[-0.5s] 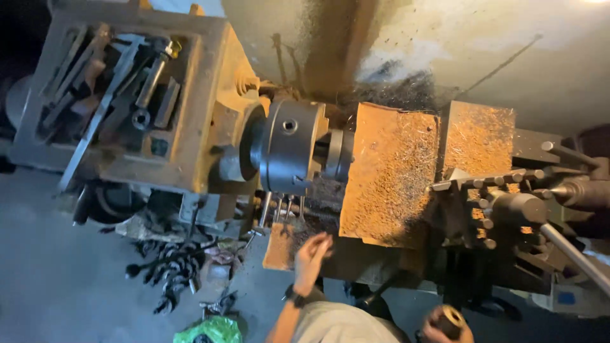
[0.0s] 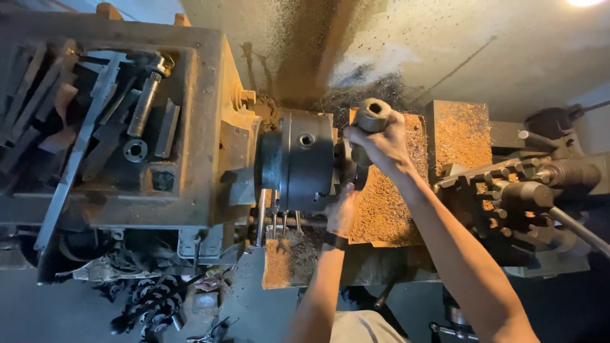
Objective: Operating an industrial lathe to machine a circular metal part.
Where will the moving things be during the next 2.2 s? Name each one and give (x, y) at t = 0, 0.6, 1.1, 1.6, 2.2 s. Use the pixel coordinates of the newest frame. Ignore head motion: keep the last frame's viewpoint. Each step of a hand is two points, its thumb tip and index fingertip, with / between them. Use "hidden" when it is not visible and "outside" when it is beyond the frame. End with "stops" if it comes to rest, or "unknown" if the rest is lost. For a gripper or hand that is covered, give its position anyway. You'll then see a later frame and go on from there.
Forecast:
hollow metal cylinder tool: (370, 122) (361, 114) (384, 139) (370, 262) (371, 271)
lathe switch lever: (196, 253) (196, 253) (196, 253) (196, 253) (164, 244)
left hand: (348, 186)/(350, 177) (349, 188)/(340, 171) (343, 190)/(347, 183) (196, 252)/(167, 257) (177, 248)/(164, 244)
right hand: (348, 133)/(357, 123) (345, 127)/(349, 114) (361, 149)/(371, 133) (359, 246)/(359, 247) (359, 257)/(362, 259)

